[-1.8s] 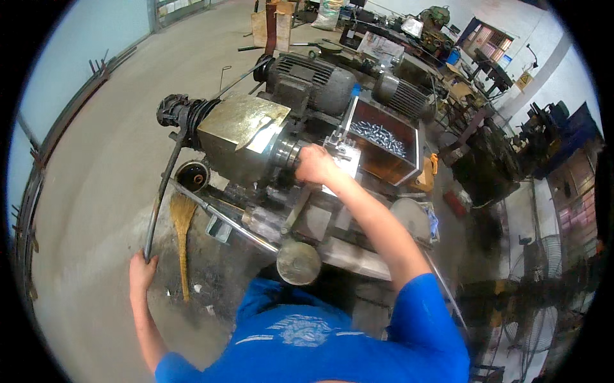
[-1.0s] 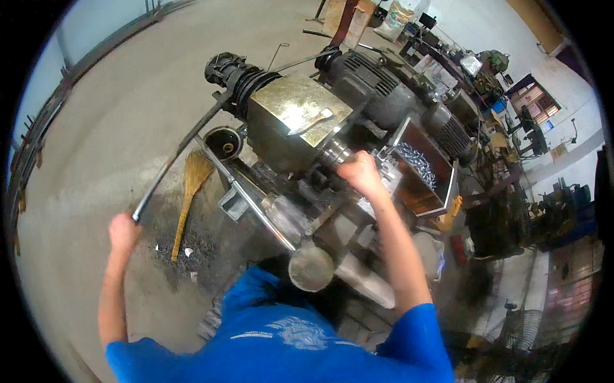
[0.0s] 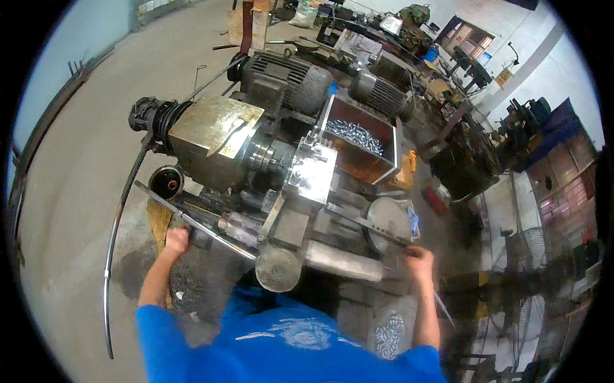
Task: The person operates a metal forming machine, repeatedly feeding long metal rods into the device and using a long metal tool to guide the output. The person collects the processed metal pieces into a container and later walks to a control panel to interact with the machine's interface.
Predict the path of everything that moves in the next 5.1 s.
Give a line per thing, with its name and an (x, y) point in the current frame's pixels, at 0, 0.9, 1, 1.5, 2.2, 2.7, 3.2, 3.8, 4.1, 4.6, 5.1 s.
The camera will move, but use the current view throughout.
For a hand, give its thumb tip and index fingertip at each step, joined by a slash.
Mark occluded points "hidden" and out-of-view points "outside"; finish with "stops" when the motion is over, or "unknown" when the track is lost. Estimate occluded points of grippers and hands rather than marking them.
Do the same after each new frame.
long curved steel clamp lever: (115, 225) (115, 225) (115, 225) (115, 225) (115, 225) (115, 225) (119, 203) (134, 204) (142, 170) (135, 189) (129, 209)
steel feed lever with perforated link: (434, 292) (374, 296) (373, 295) (399, 291) (432, 282) stops
small metal workpiece: hidden hidden hidden hidden hidden hidden hidden hidden hidden (387, 313) (373, 300)
left hand: (186, 241)/(185, 236) (168, 198)/(167, 198) (167, 197)/(166, 198) (169, 197)/(170, 200) (192, 233)/(184, 233) (191, 240)/(186, 234) (109, 227)/(101, 231) (129, 224)/(127, 221) (131, 211)/(129, 214) (133, 219)/(131, 221) (132, 215)/(129, 214)
right hand: (409, 258)/(410, 249) (359, 324)/(359, 317) (358, 323)/(358, 315) (398, 316)/(405, 312) (362, 303)/(365, 294) (368, 243)/(368, 228) (267, 177)/(270, 167) (338, 162)/(341, 160) (354, 209)/(361, 191) (381, 317)/(382, 320) (376, 316)/(379, 319)

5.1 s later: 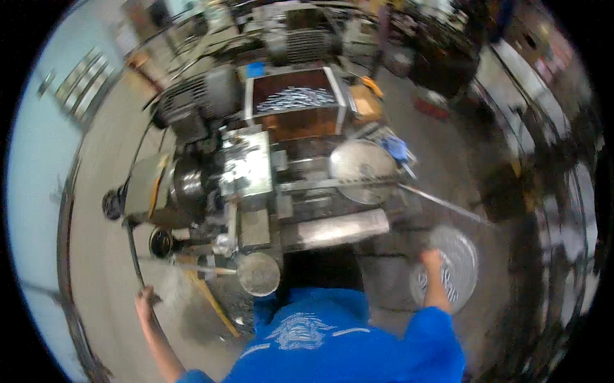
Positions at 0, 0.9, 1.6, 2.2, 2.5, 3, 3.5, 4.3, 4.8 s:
long curved steel clamp lever: (143, 284) (138, 314) (138, 314) (139, 285) (136, 283) (122, 299) stops
steel feed lever with perforated link: (443, 202) (443, 202) (443, 202) (443, 202) (443, 202) (443, 202) (443, 202) (414, 239) (391, 254)
shiny steel tool slide block: (248, 165) (248, 165) (248, 165) (248, 165) (248, 165) (248, 165) (248, 165) (228, 175) (229, 173)
small metal workpiece: (398, 250) (260, 238) (215, 184) hidden hidden hidden (210, 183) stops
left hand: (149, 287)/(149, 287) (255, 238)/(266, 248) (157, 273)/(157, 263) (172, 328)/(169, 328) (171, 331)/(170, 331) (137, 329)/(136, 327) (214, 277)/(207, 272) (165, 254)/(171, 259) (166, 255)/(169, 255)
right hand: (420, 257)/(425, 258) (274, 263)/(258, 247) (228, 196)/(228, 188) (222, 188)/(223, 182) (218, 190)/(218, 184) (215, 189)/(217, 185) (359, 188)/(352, 176) (422, 274)/(421, 269) (390, 287)/(387, 281)

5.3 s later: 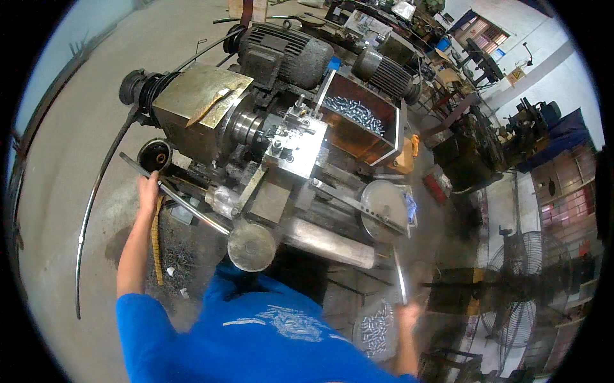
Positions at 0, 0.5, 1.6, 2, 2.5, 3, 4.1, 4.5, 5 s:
long curved steel clamp lever: (92, 199) (92, 199) (92, 199) (122, 191) (128, 176) (135, 164) (118, 194) (114, 189) (115, 188)
steel feed lever with perforated link: (401, 282) (423, 274) stops
small metal workpiece: (265, 137) (265, 137) hidden hidden (381, 128) hidden hidden hidden hidden
small metal workpiece: hidden hidden hidden hidden hidden hidden (403, 286) (274, 141) hidden
left hand: (155, 172)/(155, 180) (168, 209)/(163, 205) (89, 190)/(84, 188) (124, 216)/(114, 215) (123, 197)/(123, 195) (117, 190)/(117, 198) (123, 199)/(124, 200) (123, 218)/(114, 211) (118, 249)/(109, 245)
right hand: (401, 303)/(407, 299) (368, 286)/(381, 274) (256, 151)/(257, 142) (273, 145)/(276, 140) (368, 142)/(374, 129) (364, 298)/(370, 292) (398, 293)/(396, 287) (286, 166)/(285, 154) (264, 144)/(267, 139)

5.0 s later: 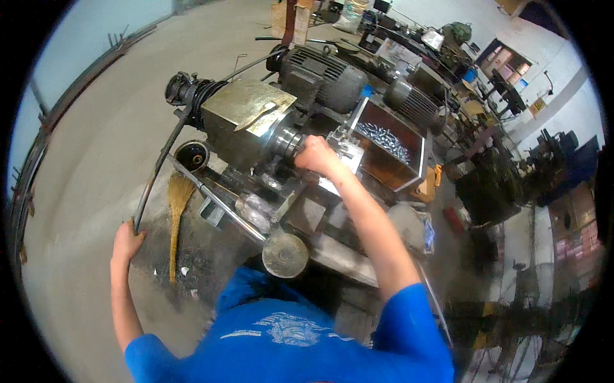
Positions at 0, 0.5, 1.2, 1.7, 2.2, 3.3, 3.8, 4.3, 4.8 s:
long curved steel clamp lever: (153, 175) (147, 178) (125, 188) (125, 188) (125, 188) (125, 188) (125, 188) (125, 188) (159, 176)
steel feed lever with perforated link: (436, 304) (436, 304) (436, 304) (433, 302) (378, 306) (434, 307) stops
shiny steel tool slide block: (345, 160) (345, 160) (345, 160) (341, 171) (327, 162) (341, 162) stops
small metal workpiece: hidden hidden (304, 152) (304, 152) (304, 152) (304, 152) (304, 152) (337, 156) (368, 159)
left hand: (143, 234)/(134, 229) (118, 239)/(114, 233) (183, 209)/(178, 201) (195, 203)/(192, 199) (190, 172)/(190, 171) (197, 195)/(193, 196) (212, 217)/(209, 213) (166, 176)/(164, 171) (159, 214)/(146, 214)
right hand: (302, 159)/(304, 155) (300, 161)/(307, 160) (361, 208)/(361, 192) (429, 313)/(435, 311) (358, 333)/(358, 327) (406, 302)/(426, 295) (362, 308)/(365, 300) (324, 179)/(322, 164) (304, 163)/(310, 157)

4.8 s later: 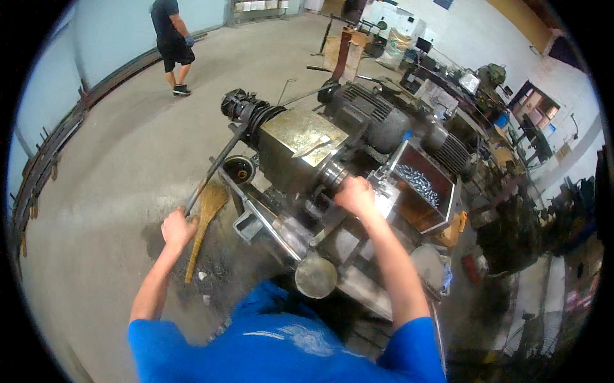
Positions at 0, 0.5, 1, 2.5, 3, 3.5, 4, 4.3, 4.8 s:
long curved steel clamp lever: (203, 182) (201, 181) hidden (202, 185) (204, 178) (196, 185) (164, 175) (170, 176) (175, 186)
small metal workpiece: (402, 198) (425, 204) hidden hidden hidden hidden hidden hidden hidden
small metal workpiece: hidden hidden hidden (407, 258) hidden hidden hidden hidden (345, 186)
left hand: (197, 217)/(183, 215) (193, 205)/(195, 201) (181, 194)/(182, 189) (197, 201)/(196, 201) (181, 228)/(174, 219) (163, 247)/(158, 242) (134, 205)/(133, 198) (172, 189)/(168, 181) (233, 220)/(233, 215)
right hand: (344, 195)/(350, 190) (415, 217)/(417, 207) (423, 326)/(428, 319) (405, 275)/(403, 264) (343, 191)/(346, 187) (340, 188)/(344, 185) (341, 189)/(349, 190) (345, 193)/(346, 189) (427, 295)/(432, 285)

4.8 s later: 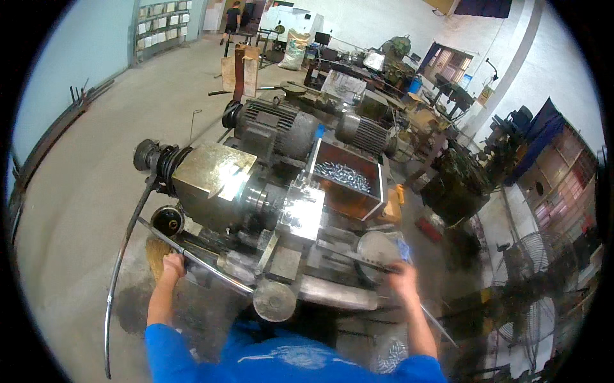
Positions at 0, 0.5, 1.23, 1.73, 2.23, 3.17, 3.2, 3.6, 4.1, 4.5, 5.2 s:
long curved steel clamp lever: (117, 263) (117, 263) (117, 263) (117, 263) (117, 263) (117, 263) (117, 263) (144, 249) (142, 241) (145, 220) (138, 233)
steel feed lever with perforated link: (435, 321) (400, 318) (370, 324) (430, 300) stops
left hand: (183, 270)/(181, 265) (163, 240)/(161, 241) (167, 237)/(167, 238) (177, 237)/(178, 241) (196, 270)/(185, 268) (119, 239)/(117, 235) (110, 243)/(107, 241) (139, 278)/(130, 276) (139, 260)/(138, 259) (128, 248)/(129, 247) (132, 246)/(132, 253)
right hand: (390, 276)/(391, 265) (400, 345)/(402, 342) (356, 353)/(357, 349) (424, 301)/(438, 292) (357, 329)/(362, 322) (277, 222)/(278, 215) (272, 221)/(274, 216) (273, 217)/(275, 212) (347, 210)/(348, 199) (373, 290)/(375, 279) (365, 354)/(369, 356)

